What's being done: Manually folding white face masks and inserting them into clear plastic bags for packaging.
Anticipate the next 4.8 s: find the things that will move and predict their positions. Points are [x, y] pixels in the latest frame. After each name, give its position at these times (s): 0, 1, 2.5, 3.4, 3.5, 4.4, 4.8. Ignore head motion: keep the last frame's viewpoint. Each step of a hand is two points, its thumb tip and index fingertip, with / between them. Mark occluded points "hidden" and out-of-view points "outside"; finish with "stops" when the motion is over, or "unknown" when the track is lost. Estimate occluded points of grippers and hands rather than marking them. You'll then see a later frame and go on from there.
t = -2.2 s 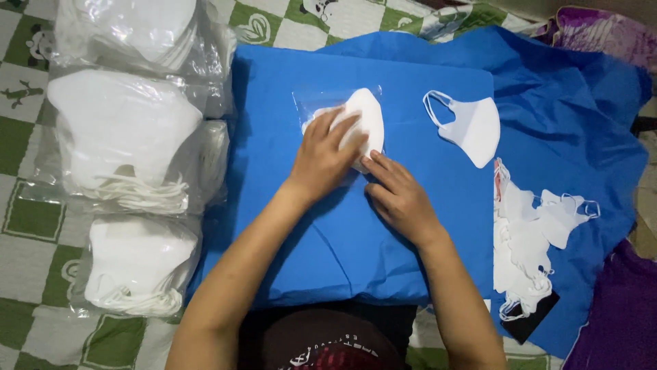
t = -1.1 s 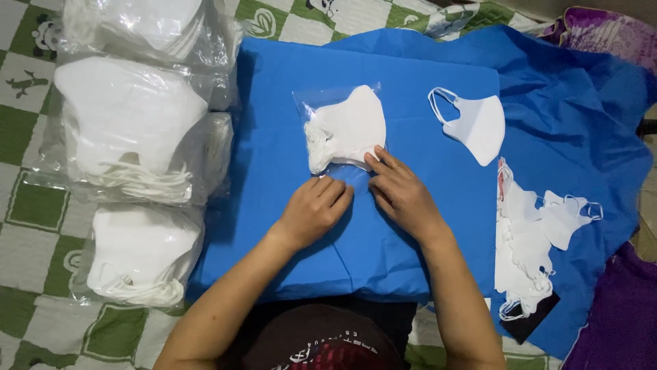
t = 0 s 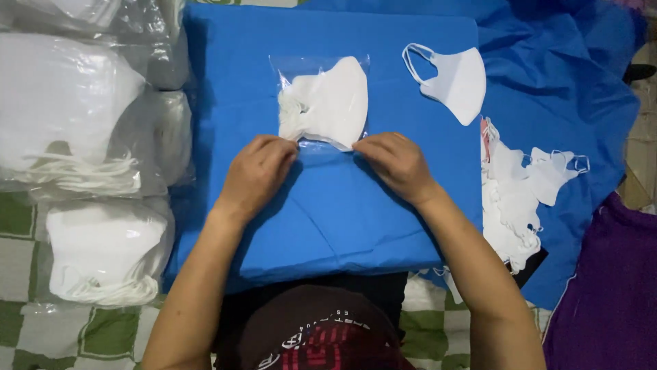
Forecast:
clear bag of white masks: [324, 105] [322, 109] [279, 283] [91, 260] stops
left hand: [296, 152]/[294, 151] [288, 141]/[275, 129] [210, 304]/[212, 268] [167, 280]/[152, 269] [284, 258]/[279, 233] [301, 238]/[300, 215] [299, 234]/[300, 212]
right hand: [366, 149]/[355, 146] [357, 134]/[368, 112] [354, 239]/[331, 200] [490, 194]/[500, 174] [525, 199]/[544, 187] [481, 222]/[497, 216] [465, 219]/[490, 213]

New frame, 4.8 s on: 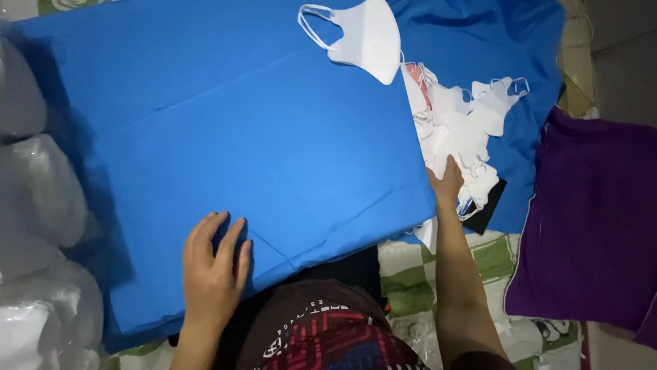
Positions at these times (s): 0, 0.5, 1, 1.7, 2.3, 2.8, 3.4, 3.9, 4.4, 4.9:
bunch of white masks: hidden hidden hidden hidden [494, 139] [356, 58] [357, 64] stops
bunch of white masks: hidden hidden hidden hidden hidden hidden [439, 144] [439, 144] [448, 123] [456, 141]
right hand: [429, 171]/[451, 159] [406, 133]/[418, 107] [445, 107]/[443, 98] [409, 167]/[407, 162] [500, 158]/[501, 139] [338, 107]/[345, 43] [424, 156]/[469, 130] [405, 137]/[421, 110] [434, 143]/[455, 125] [463, 153]/[466, 135]

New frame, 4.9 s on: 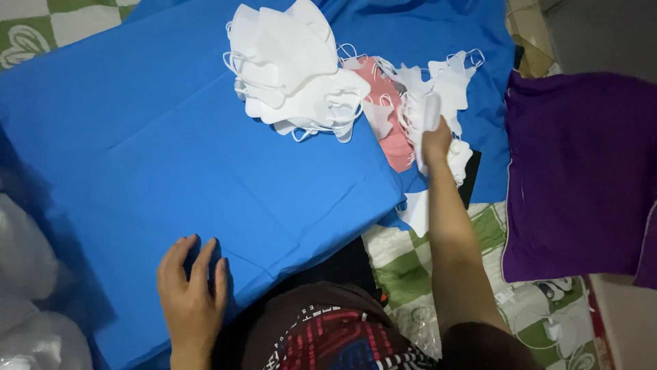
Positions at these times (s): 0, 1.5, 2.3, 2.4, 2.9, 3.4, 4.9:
bunch of white masks: [421, 123] [273, 61] [268, 67] stops
white face mask: hidden hidden [365, 38] [365, 36] [249, 218] [194, 182] [139, 179]
white face mask: hidden hidden [293, 120] [293, 120] [293, 120] [293, 120] [281, 180]
left hand: [221, 263]/[211, 243] [234, 266]/[221, 245] [234, 269]/[222, 247] [234, 269]/[223, 247] [191, 241]/[157, 178] [179, 193]/[171, 187] [180, 209]/[140, 155]
right hand: [432, 133]/[432, 114] [284, 122]/[302, 59] [389, 61]/[396, 39] [386, 63]/[392, 42] [309, 198]/[294, 197] [240, 179]/[229, 161] [331, 155]/[319, 150]

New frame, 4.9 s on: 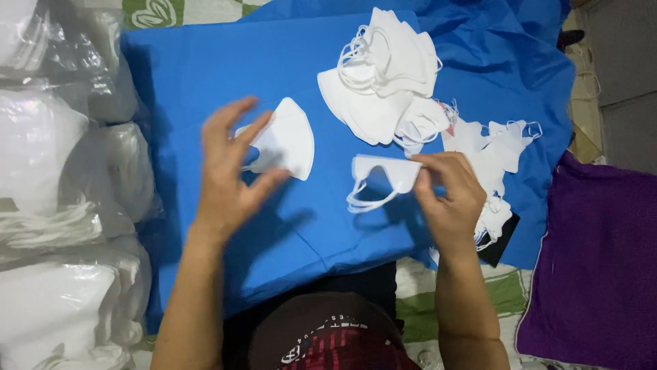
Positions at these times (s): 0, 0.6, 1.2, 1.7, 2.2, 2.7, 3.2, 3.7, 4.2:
white face mask: [386, 175] [309, 176] [280, 146] [283, 147] [284, 146] [282, 144] [259, 138] [259, 138] hidden
white face mask: hidden hidden hidden hidden [425, 88] [429, 80] [358, 223] [314, 169] [275, 141]
left hand: [293, 172]/[277, 117] [276, 180]/[272, 169] [229, 149]/[226, 137] [238, 152]/[225, 141] [225, 142]/[218, 134] [224, 139]/[217, 130] [290, 197]/[301, 135] [285, 185]/[281, 162] [229, 141]/[225, 128]
right hand: [418, 169]/[411, 161] [337, 173]/[351, 126] [303, 144]/[300, 120] [351, 126]/[353, 113] [413, 69]/[429, 50] [430, 56]/[433, 51] [393, 185]/[390, 186] [343, 168]/[339, 147] [308, 137]/[302, 110]

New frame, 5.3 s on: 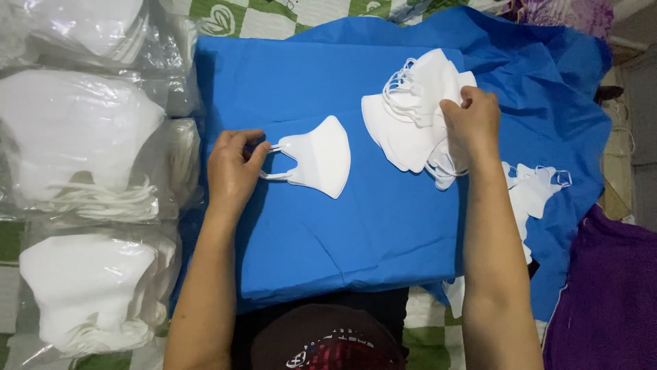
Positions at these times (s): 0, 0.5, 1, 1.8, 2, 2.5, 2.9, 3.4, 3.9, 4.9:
white face mask: [318, 156] [312, 160] [290, 161] [290, 161] [290, 161] hidden hidden hidden hidden hidden
white face mask: [452, 95] [445, 93] [419, 123] [325, 196] [328, 179] [312, 158] [315, 155] [318, 157] [300, 149] [300, 149]
white face mask: hidden hidden hidden [439, 95] [439, 95] [439, 95] [439, 95] [443, 97] [441, 94] [330, 165]
left hand: [268, 147]/[260, 136] [270, 148]/[263, 136] [286, 141]/[286, 122] [313, 212]/[310, 197] [282, 190]/[284, 170] [257, 154]/[259, 142] [268, 150]/[258, 142] [260, 147]/[251, 138] [272, 146]/[262, 128] [275, 166]/[274, 145]
right hand: [440, 107]/[461, 96] [447, 107]/[455, 102] [438, 142]/[451, 138] [366, 199]/[360, 181] [365, 185]/[357, 168] [336, 166]/[338, 146] [368, 158]/[371, 146] [450, 123]/[472, 108] [453, 121]/[464, 114] [358, 180]/[374, 145]

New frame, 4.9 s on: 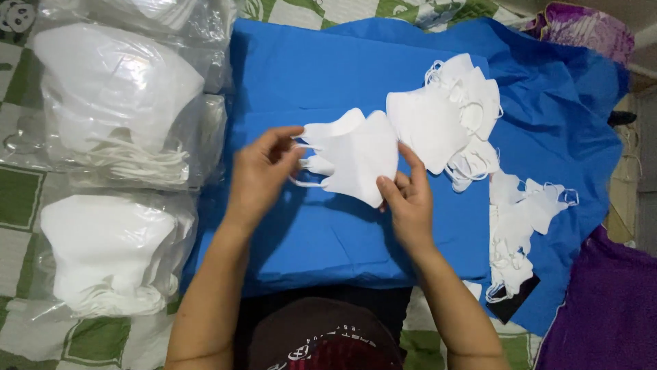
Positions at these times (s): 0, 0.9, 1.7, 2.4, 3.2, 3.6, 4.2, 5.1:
white face mask: [359, 159] [341, 151] [340, 152] [339, 131] hidden hidden hidden hidden
white face mask: [426, 125] [426, 125] [457, 147] [362, 175] [338, 153] [339, 154] [340, 153] hidden
white face mask: hidden hidden hidden [426, 128] [426, 128] [426, 126] [470, 140] [346, 153]
left hand: [303, 155]/[305, 134] [296, 146]/[292, 133] [298, 139]/[287, 126] [308, 165]/[306, 153] [289, 149]/[288, 137] [299, 148]/[287, 133] [301, 139]/[288, 120] [287, 155]/[283, 135]
right hand: [381, 179]/[400, 147] [371, 163]/[379, 142] [473, 161]/[464, 150] [393, 178]/[381, 168] [360, 156]/[359, 140] [395, 156]/[416, 137] [474, 158]/[465, 153] [371, 149]/[370, 131]

